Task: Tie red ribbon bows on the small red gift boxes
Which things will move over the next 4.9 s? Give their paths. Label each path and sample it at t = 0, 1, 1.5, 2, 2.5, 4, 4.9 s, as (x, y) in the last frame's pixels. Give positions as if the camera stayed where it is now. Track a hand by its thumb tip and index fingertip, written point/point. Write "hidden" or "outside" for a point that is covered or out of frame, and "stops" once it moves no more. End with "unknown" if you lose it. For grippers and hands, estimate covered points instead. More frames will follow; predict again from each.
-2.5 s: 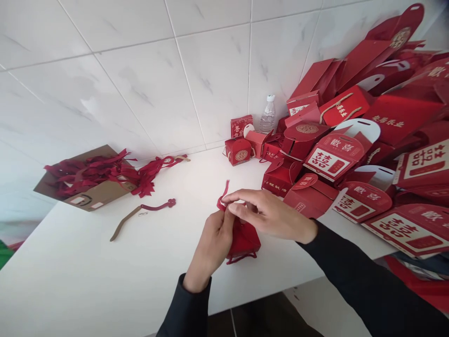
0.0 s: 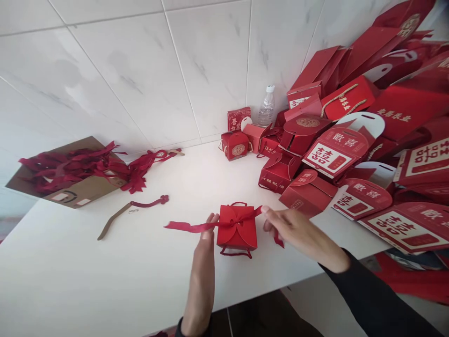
red satin ribbon: (234, 222) (246, 220) (241, 216) (239, 220) (241, 223) (242, 223) (249, 226)
left hand: (201, 226)/(215, 214) (236, 223)/(241, 228) (230, 218)/(231, 225) (241, 225)/(241, 218) (239, 219)/(243, 220) (242, 221)/(248, 230) (245, 220)/(251, 236)
right hand: (261, 206)/(270, 224) (256, 213)/(254, 220) (252, 211)/(245, 197) (248, 215)/(240, 215) (256, 225)/(246, 221) (252, 220)/(250, 224) (257, 217)/(254, 222)

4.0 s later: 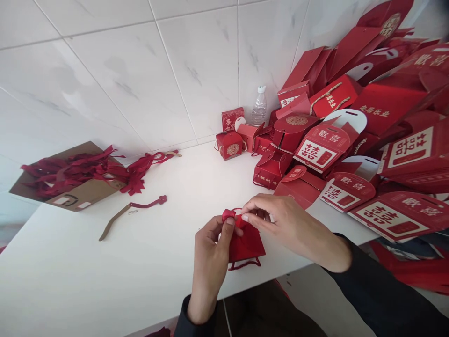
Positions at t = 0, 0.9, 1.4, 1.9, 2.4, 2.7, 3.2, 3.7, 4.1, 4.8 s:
red satin ribbon: (235, 219) (241, 221) (239, 221) (240, 223) (242, 224) (240, 224) (242, 226) (238, 227) (236, 229) (236, 230)
left hand: (235, 217)/(241, 226) (237, 216)/(244, 231) (239, 216)/(242, 235) (238, 220)/(245, 222) (238, 220)/(243, 229) (239, 220)/(245, 220) (243, 227)/(242, 220) (235, 231)/(237, 217) (232, 232)/(238, 220) (229, 235)/(231, 222)
right hand: (245, 215)/(242, 219) (249, 213)/(246, 218) (250, 221)/(244, 222) (248, 234)/(241, 230) (252, 228)/(241, 225) (249, 232)/(242, 236) (254, 225)/(247, 221) (247, 231)/(243, 230) (248, 230)/(247, 230) (241, 230)/(244, 236)

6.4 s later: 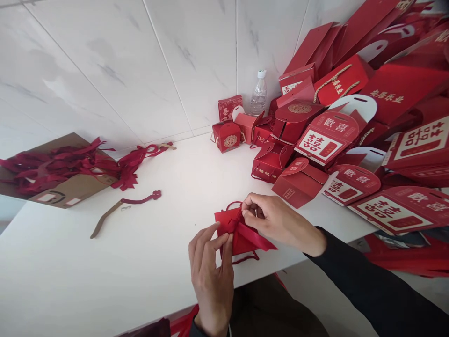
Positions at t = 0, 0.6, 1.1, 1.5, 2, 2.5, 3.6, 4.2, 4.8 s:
red satin ribbon: (237, 227) (235, 225) (234, 223) (234, 224) (234, 231) (232, 235) (234, 230) stops
left hand: (225, 238)/(228, 238) (222, 236)/(224, 228) (227, 232)/(225, 237) (221, 233)/(223, 234) (220, 244)/(212, 232) (217, 256)/(206, 244) (230, 234)/(235, 228) (232, 233)/(236, 230) (228, 216)/(228, 218)
right hand: (245, 214)/(247, 217) (243, 213)/(247, 217) (242, 213)/(244, 210) (240, 208)/(238, 209) (248, 209)/(245, 210) (252, 210)/(250, 212) (244, 235)/(245, 240) (241, 216)/(236, 218) (241, 214)/(239, 215)

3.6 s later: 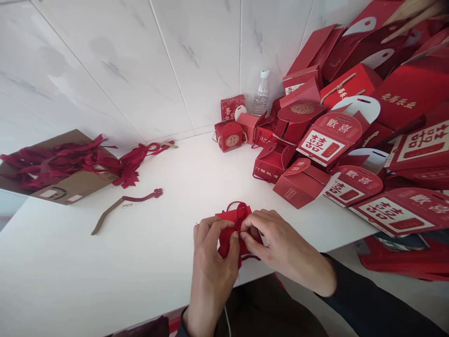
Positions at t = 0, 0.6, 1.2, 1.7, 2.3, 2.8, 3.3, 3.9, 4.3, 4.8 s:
small red gift box with cord handles: (238, 234) (239, 234) (240, 235) (240, 235) (241, 233) (238, 231) (236, 240) (242, 247) stops
red satin ribbon: (236, 228) (238, 229) (238, 226) (237, 228) (234, 233) (234, 231) (238, 237) (250, 239) (245, 239) (241, 243)
left hand: (232, 232)/(236, 226) (233, 232)/(237, 228) (229, 215)/(229, 216) (228, 206)/(230, 215) (222, 204)/(225, 212) (231, 206)/(230, 209) (224, 218)/(224, 226) (245, 244)/(251, 242) (238, 243)/(244, 240) (234, 241)/(241, 242)
right hand: (245, 233)/(246, 238) (243, 215)/(237, 217) (243, 212)/(241, 213) (248, 210)/(246, 202) (252, 249)/(260, 245) (248, 254)/(239, 255) (261, 248)/(248, 239) (263, 234)/(259, 232) (252, 238)/(244, 235) (244, 247)/(245, 239)

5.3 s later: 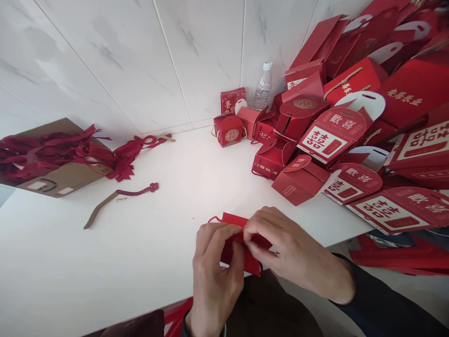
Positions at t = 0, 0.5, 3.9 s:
left hand: (232, 238)/(243, 232) (227, 242)/(231, 243) unknown
right hand: (251, 236)/(249, 244) (265, 225)/(262, 227) (255, 193)/(253, 187)

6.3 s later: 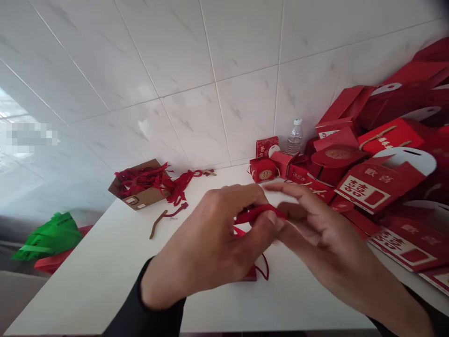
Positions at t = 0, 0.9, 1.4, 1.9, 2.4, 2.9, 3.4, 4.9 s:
small red gift box with cord handles: (246, 262) (249, 277) (252, 279) (254, 280) (252, 280) (248, 280) (250, 283) (268, 283)
red satin ribbon: (258, 214) (282, 265) (290, 287) (279, 279) (266, 270) (251, 275) (244, 274) (265, 273)
left hand: (272, 218)/(271, 237) (238, 275)/(237, 261) (246, 289)/(252, 268) (255, 284)/(256, 264) (248, 280)/(240, 259) (235, 277)/(230, 270) (235, 272)/(237, 277) (236, 271)/(237, 277)
right hand: (274, 214)/(265, 185) (279, 258)/(292, 286) (286, 280)/(313, 302) (275, 269)/(295, 295) (254, 266)/(256, 275) (247, 271)/(250, 282) (242, 268)/(245, 277) (292, 271)/(287, 266)

